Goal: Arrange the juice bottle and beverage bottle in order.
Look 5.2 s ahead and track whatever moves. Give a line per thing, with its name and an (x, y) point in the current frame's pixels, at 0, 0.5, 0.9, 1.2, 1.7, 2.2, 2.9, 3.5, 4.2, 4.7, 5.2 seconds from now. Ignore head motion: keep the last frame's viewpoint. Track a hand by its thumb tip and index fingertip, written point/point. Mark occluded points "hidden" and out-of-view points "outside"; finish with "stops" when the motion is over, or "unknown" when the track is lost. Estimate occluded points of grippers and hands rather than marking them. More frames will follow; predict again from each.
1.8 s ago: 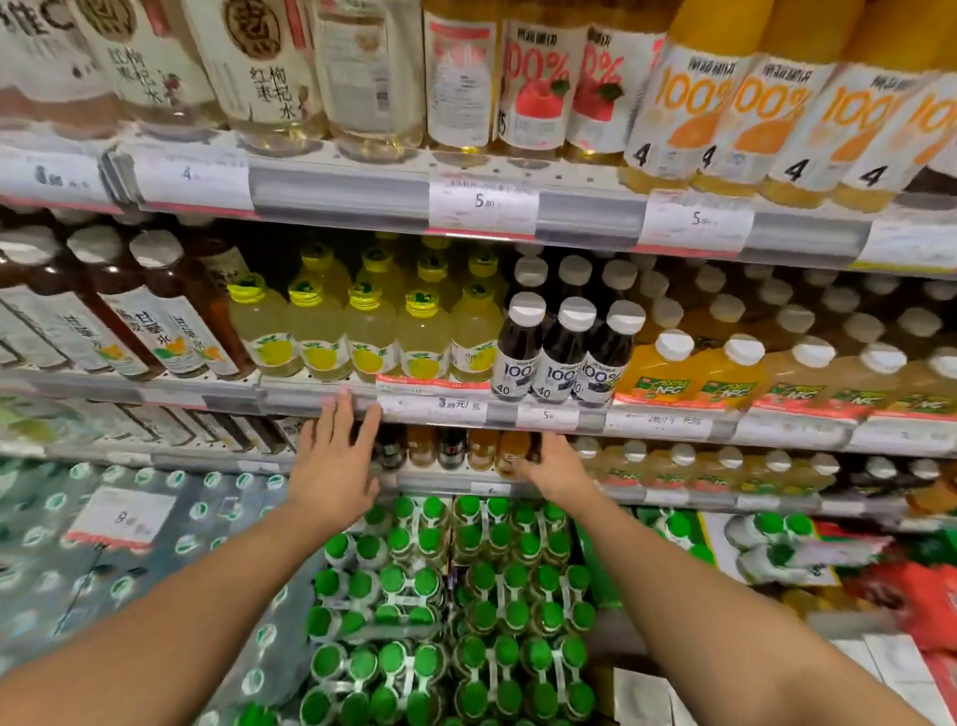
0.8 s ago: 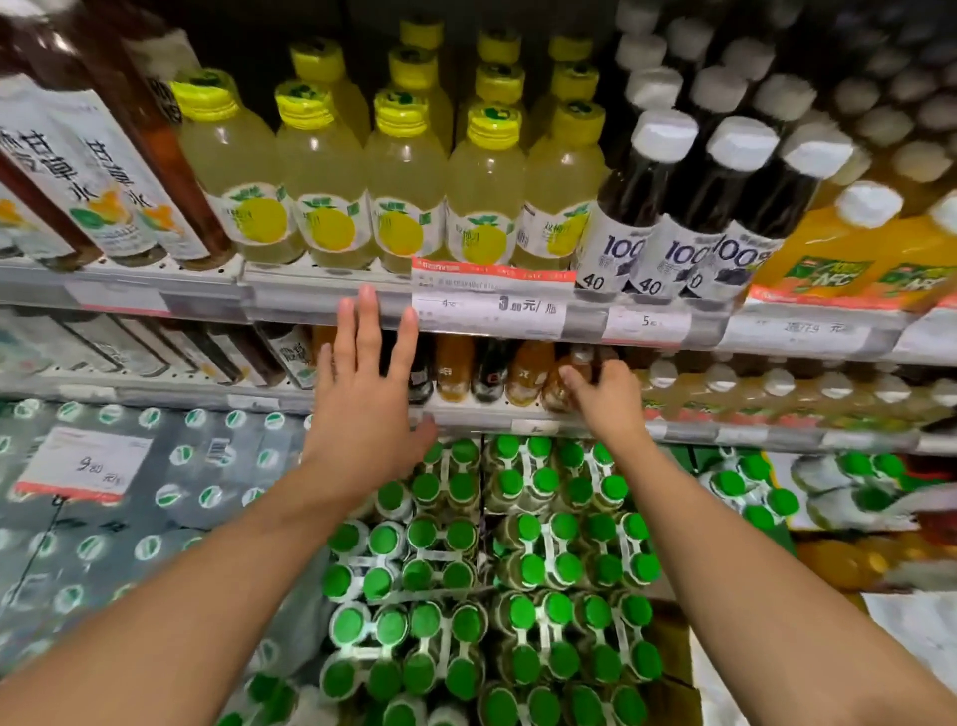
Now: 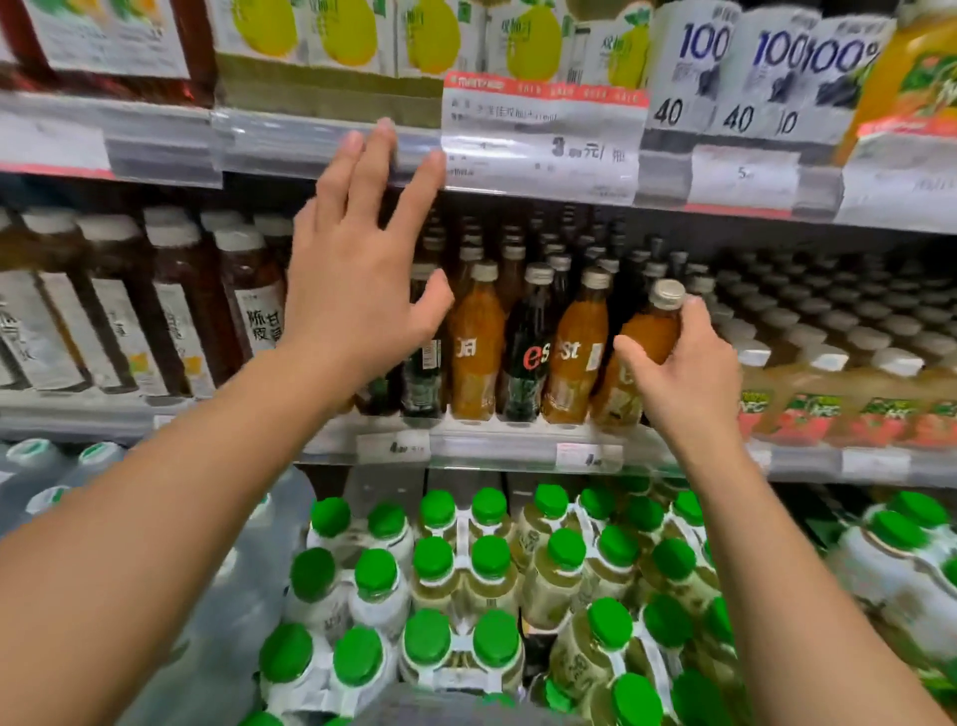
orange soda glass bottle: (639, 356) (609, 340) (569, 335) (508, 336) (424, 345) (420, 350) (419, 358) stops
dark cola glass bottle: (425, 359) (425, 359) (421, 356) (305, 364) (308, 430) (324, 454) (334, 453) (497, 424) (612, 370) (617, 372) (595, 394)
dark cola glass bottle: (378, 389) (378, 389) (378, 389) (378, 389) (378, 389) (378, 389) (378, 389) (378, 389) (378, 389) (378, 389) (369, 356)
left hand: (440, 270)/(429, 155) (443, 303)/(408, 281) (435, 303)/(422, 302) (267, 284)/(291, 291) (300, 370)/(312, 374) (319, 384)/(335, 391) (295, 384)/(325, 375) (407, 439)/(407, 400) (399, 447)/(381, 375) (407, 421)/(390, 350) (396, 302)/(366, 243)
right hand: (618, 335)/(664, 320) (605, 316)/(648, 314) (556, 317)/(595, 303) (491, 311)/(530, 286) (390, 321)/(429, 275) (398, 317)/(438, 293) (330, 474)/(361, 393) (492, 430)/(522, 379) (601, 360)/(655, 343) (616, 357)/(670, 327) (602, 343)/(630, 288)

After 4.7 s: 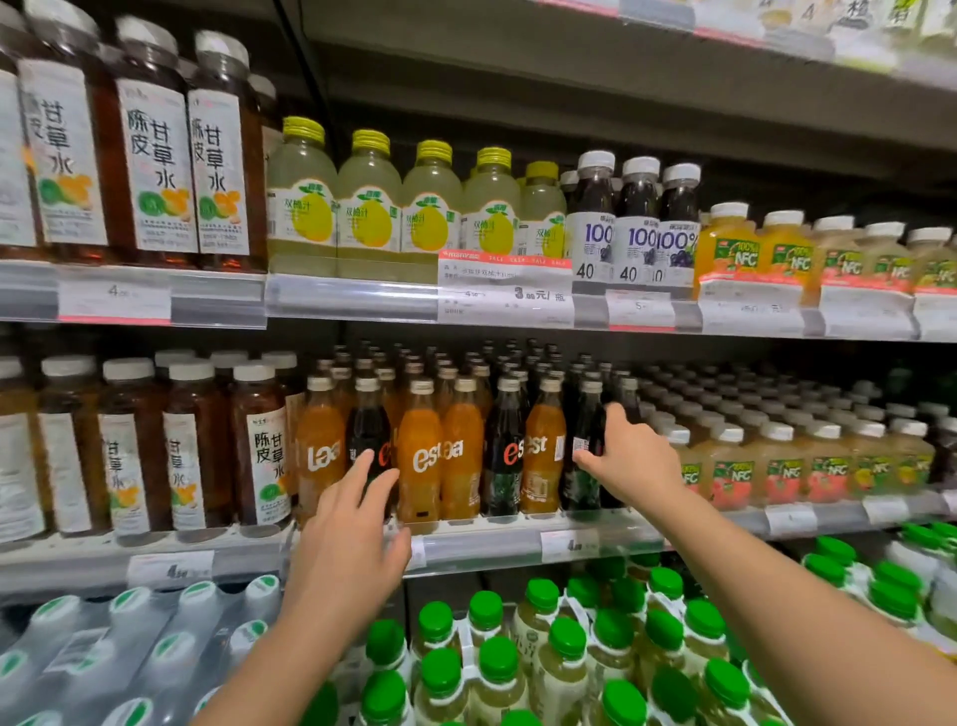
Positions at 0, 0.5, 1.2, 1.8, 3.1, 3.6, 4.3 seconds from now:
dark cola glass bottle: (369, 442) (371, 460) (375, 463) (337, 527) (316, 590) (319, 598) (323, 604)
orange soda glass bottle: (543, 449) (543, 449) (545, 451) (545, 452) (448, 452) (379, 446) (371, 457)
left hand: (413, 517)/(393, 454) (394, 414)/(366, 367) (405, 425)/(391, 406) (319, 482)/(325, 475) (314, 515)/(317, 512) (313, 517)/(318, 514) (321, 518)/(326, 516)
right hand: (576, 446)/(612, 417) (566, 432)/(578, 388) (540, 413)/(553, 374) (538, 409)/(565, 371) (434, 368)/(453, 387) (358, 374)/(382, 363) (353, 405)/(370, 334)

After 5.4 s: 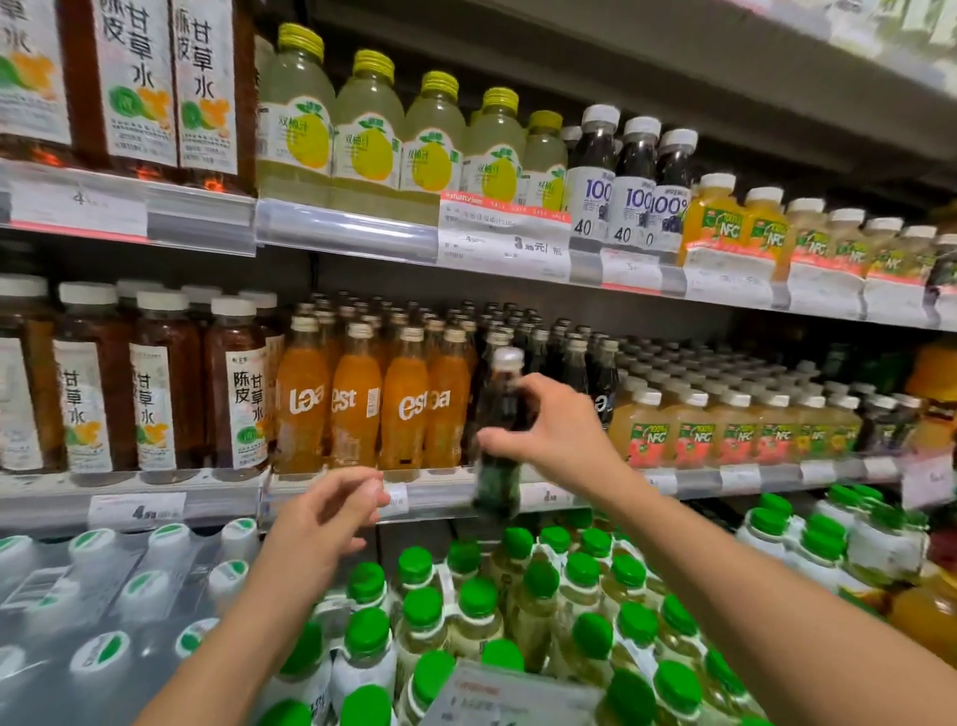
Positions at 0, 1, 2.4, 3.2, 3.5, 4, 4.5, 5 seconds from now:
dark cola glass bottle: (573, 382) (573, 382) (573, 382) (639, 406) (615, 407) (610, 404) (572, 408) (564, 411)
dark cola glass bottle: (501, 433) (542, 403) stops
left hand: (385, 482)/(391, 477) (470, 521)/(475, 509) (520, 356)/(521, 343) (554, 350)/(549, 329) stops
right hand: (479, 436)/(500, 405) (515, 383)/(553, 369) (544, 362)/(550, 317) (560, 391)/(591, 346) (558, 390)/(586, 348) (588, 363)/(598, 336) (564, 391)/(590, 371) (627, 341)/(629, 333)

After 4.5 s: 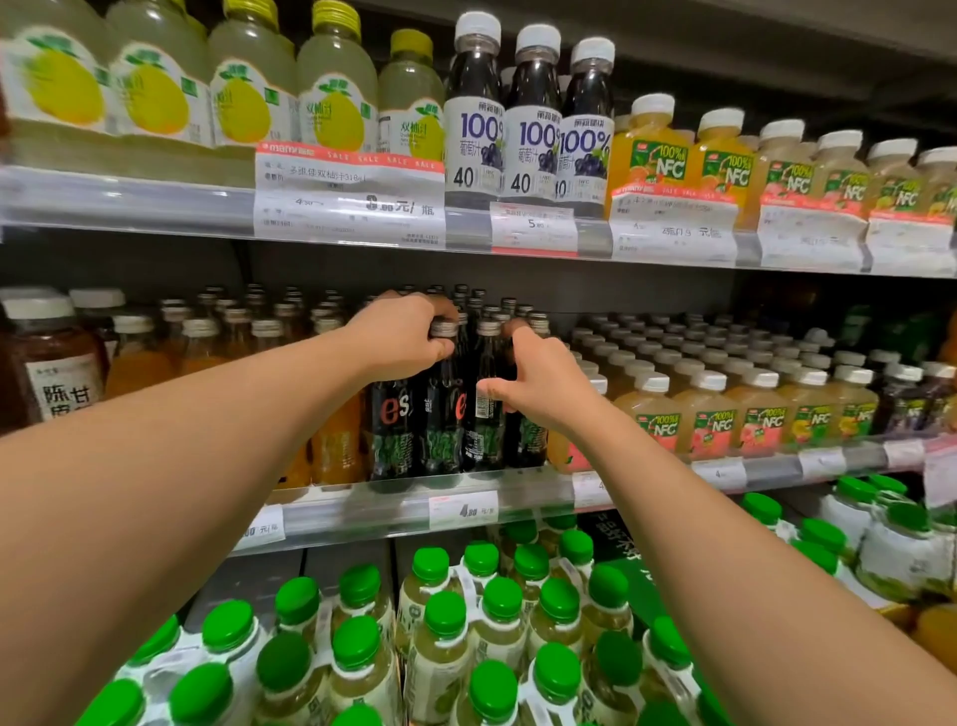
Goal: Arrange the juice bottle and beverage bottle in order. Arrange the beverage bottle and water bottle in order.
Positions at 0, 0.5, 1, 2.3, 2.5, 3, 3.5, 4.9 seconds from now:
dark cola glass bottle: (440, 407) (442, 406) (440, 407) (403, 430) (403, 430) (403, 430) hidden hidden
dark cola glass bottle: (526, 419) (530, 397) (528, 399) (524, 367) (524, 367) (524, 367) (524, 367) hidden
left hand: (458, 336)/(462, 308) (456, 333)/(461, 309) (453, 333)/(457, 309) (132, 333)/(144, 291) (139, 331)/(129, 309) (148, 335)/(119, 335) (119, 343)/(128, 298) outside
right hand: (477, 384)/(512, 357) (548, 319)/(554, 308) (516, 373)/(548, 363) (325, 344)/(339, 327) (319, 342)/(332, 315) (317, 345)/(325, 322) (270, 344)/(263, 272) outside

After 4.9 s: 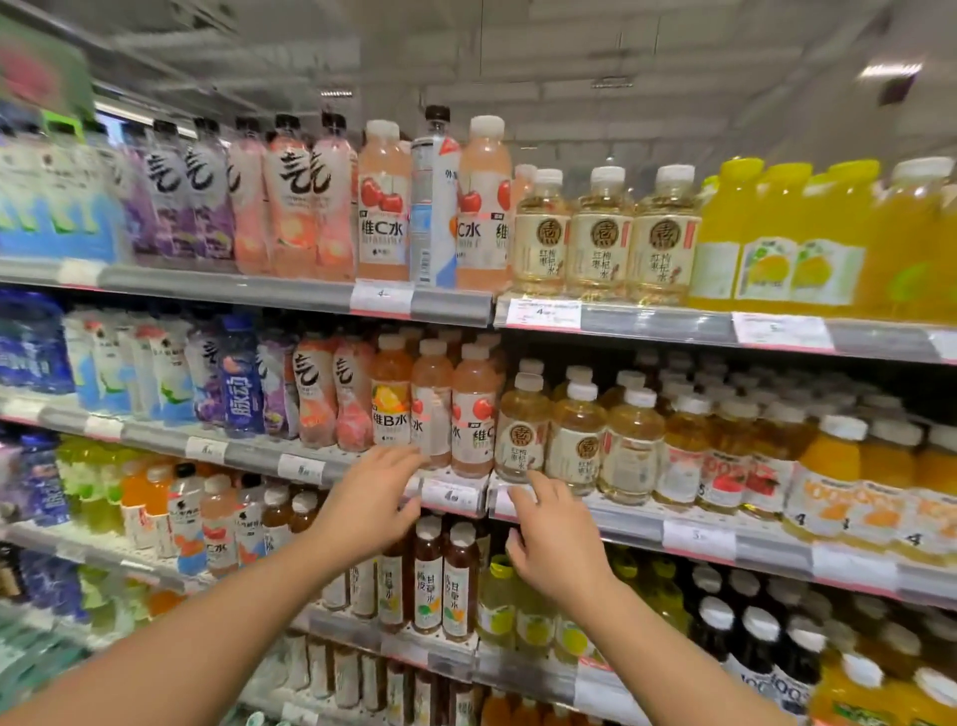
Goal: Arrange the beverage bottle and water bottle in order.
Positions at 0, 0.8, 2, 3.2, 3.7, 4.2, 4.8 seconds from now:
white and blue water bottle with black cap: (435, 202) (437, 211) (419, 277) (263, 479) (206, 443) stops
left hand: (423, 493)/(431, 451) (378, 381)/(401, 325) (382, 366)/(401, 310) (208, 460)/(239, 423) (146, 366)/(143, 330) (213, 355)/(224, 316) (200, 384)/(215, 348)
right hand: (514, 540)/(515, 498) (406, 134)/(430, 98) (368, 263)/(434, 203) (190, 501)/(248, 462) (145, 450)/(191, 423) (153, 445)/(190, 416) (151, 453)/(194, 422)

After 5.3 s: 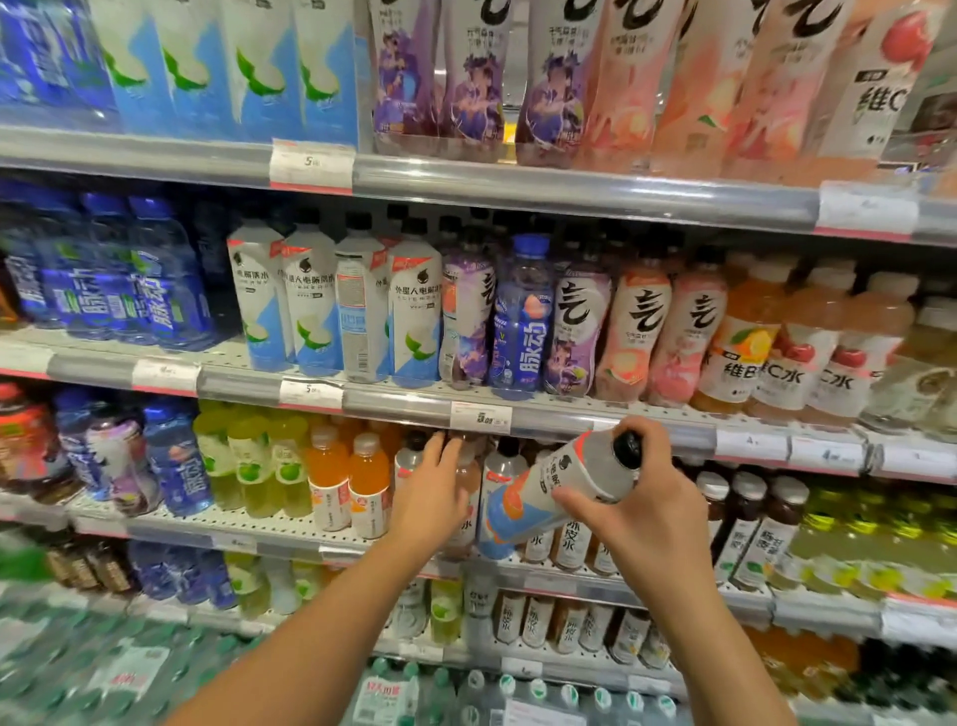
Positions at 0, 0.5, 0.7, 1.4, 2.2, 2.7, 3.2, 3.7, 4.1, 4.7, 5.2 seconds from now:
white and blue water bottle with black cap: (556, 488) (556, 500) (531, 500) (458, 510) (455, 505) (454, 504) (453, 501) (458, 491) stops
pink vitamin drink bottle with white cap: (464, 501) (464, 509) (466, 513) (371, 538) (389, 534) (388, 544) (387, 560) (399, 574) (397, 579) (497, 555) (752, 501)
left hand: (461, 485)/(457, 438) (476, 470)/(460, 451) (482, 485)/(467, 456) (367, 507)/(352, 484) (388, 505)/(376, 479) (387, 512)/(373, 485) (387, 526)/(373, 501) (400, 542)/(386, 518) (399, 549)/(386, 522) (523, 517)/(503, 489) (847, 407)/(818, 368)
right hand: (553, 494)/(611, 436) (552, 509)/(596, 451) (527, 509)/(570, 449) (451, 510)/(473, 466) (457, 495)/(459, 446) (448, 484)/(457, 444) (457, 486)/(461, 432) (486, 482)/(505, 469) (488, 488)/(507, 475) (510, 592)/(524, 505) (769, 514)/(790, 456)

